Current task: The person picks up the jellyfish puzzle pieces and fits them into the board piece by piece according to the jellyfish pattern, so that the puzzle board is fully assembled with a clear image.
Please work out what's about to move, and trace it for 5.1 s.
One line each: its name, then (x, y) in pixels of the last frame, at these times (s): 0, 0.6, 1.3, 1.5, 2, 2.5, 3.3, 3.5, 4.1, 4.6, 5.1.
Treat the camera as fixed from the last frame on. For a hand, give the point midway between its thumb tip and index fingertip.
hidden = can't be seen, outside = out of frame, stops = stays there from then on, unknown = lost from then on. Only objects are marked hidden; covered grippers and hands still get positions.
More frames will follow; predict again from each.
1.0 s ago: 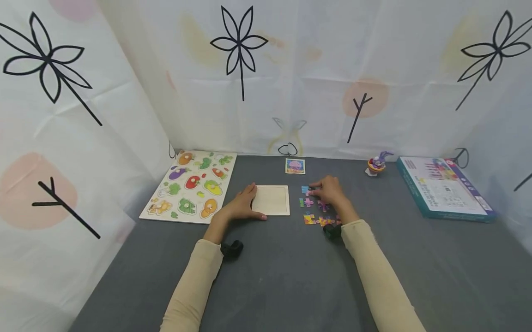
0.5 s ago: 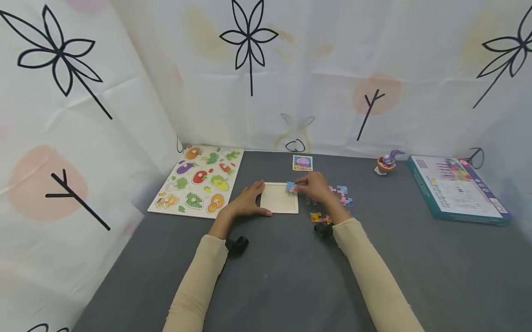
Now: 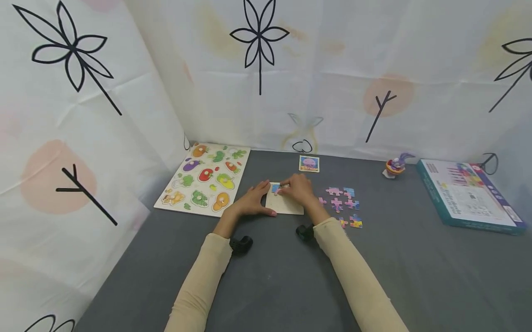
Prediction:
pink edge puzzle piece: (334, 192) (334, 192) (334, 192) (334, 192) (334, 191) (333, 191) (317, 182) (304, 184) (284, 189) stops
right hand: (277, 188) (275, 187) (329, 183) (338, 185) (338, 191) (337, 191) (321, 183) (307, 184) (287, 188) stops

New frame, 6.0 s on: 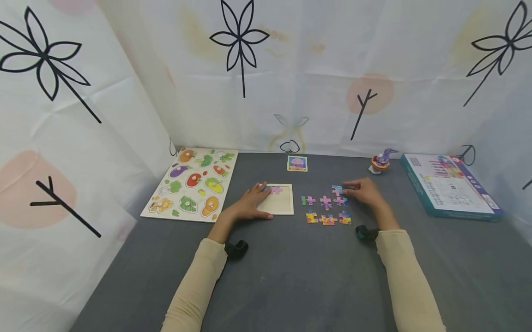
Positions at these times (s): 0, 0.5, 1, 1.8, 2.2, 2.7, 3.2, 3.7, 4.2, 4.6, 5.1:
blue and pink corner puzzle piece: (338, 190) (338, 190) (338, 189) (338, 189) (327, 180) (294, 185) (285, 190) stops
right hand: (344, 188) (345, 191) (345, 189) (341, 188) (330, 180) (296, 184) (285, 189) (283, 190) (305, 190) (310, 198) (310, 202)

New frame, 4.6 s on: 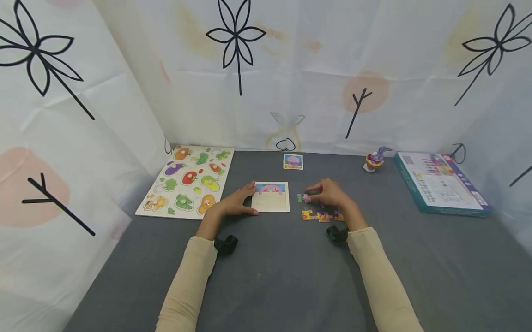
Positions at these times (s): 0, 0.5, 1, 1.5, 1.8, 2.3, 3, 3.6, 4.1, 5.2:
green and pink edge puzzle piece: (303, 198) (304, 199) (303, 198) (303, 198) (302, 193) (268, 194) (260, 195) stops
right hand: (306, 196) (306, 199) (305, 199) (305, 198) (302, 193) (269, 194) (259, 195) (268, 188) (313, 186) (323, 199)

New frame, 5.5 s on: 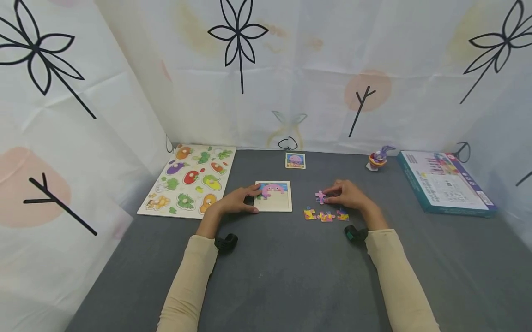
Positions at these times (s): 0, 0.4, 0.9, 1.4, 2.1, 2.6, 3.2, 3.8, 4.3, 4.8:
pink cross-shaped puzzle piece: (321, 196) (308, 191) (286, 191) (273, 194) stops
right hand: (323, 198) (310, 193) (289, 191) (274, 196) (270, 196) (295, 188) (340, 196) (343, 200) stops

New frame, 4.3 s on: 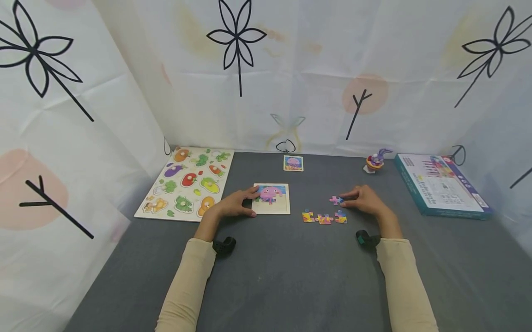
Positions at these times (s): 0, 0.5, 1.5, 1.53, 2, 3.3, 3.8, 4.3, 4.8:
pink and blue edge puzzle piece: (337, 200) (337, 200) (294, 191) (291, 191) (281, 196) stops
right hand: (342, 202) (341, 202) (296, 192) (295, 193) (283, 198) (279, 196) (278, 197) (280, 197) (294, 198)

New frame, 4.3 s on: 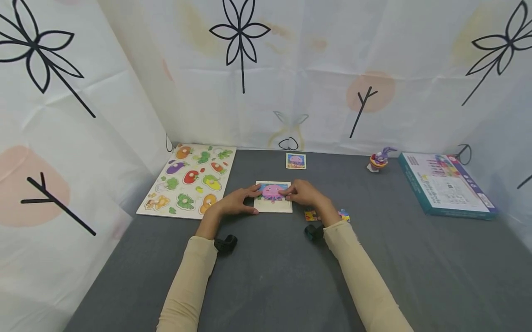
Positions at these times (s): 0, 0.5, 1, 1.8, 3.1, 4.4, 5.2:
yellow corner puzzle piece: (310, 216) (310, 216) (310, 216) (310, 216) (300, 209) (263, 204) (263, 204)
right hand: (282, 196) (296, 196) (312, 212) (313, 217) (302, 210) (266, 206) (260, 203)

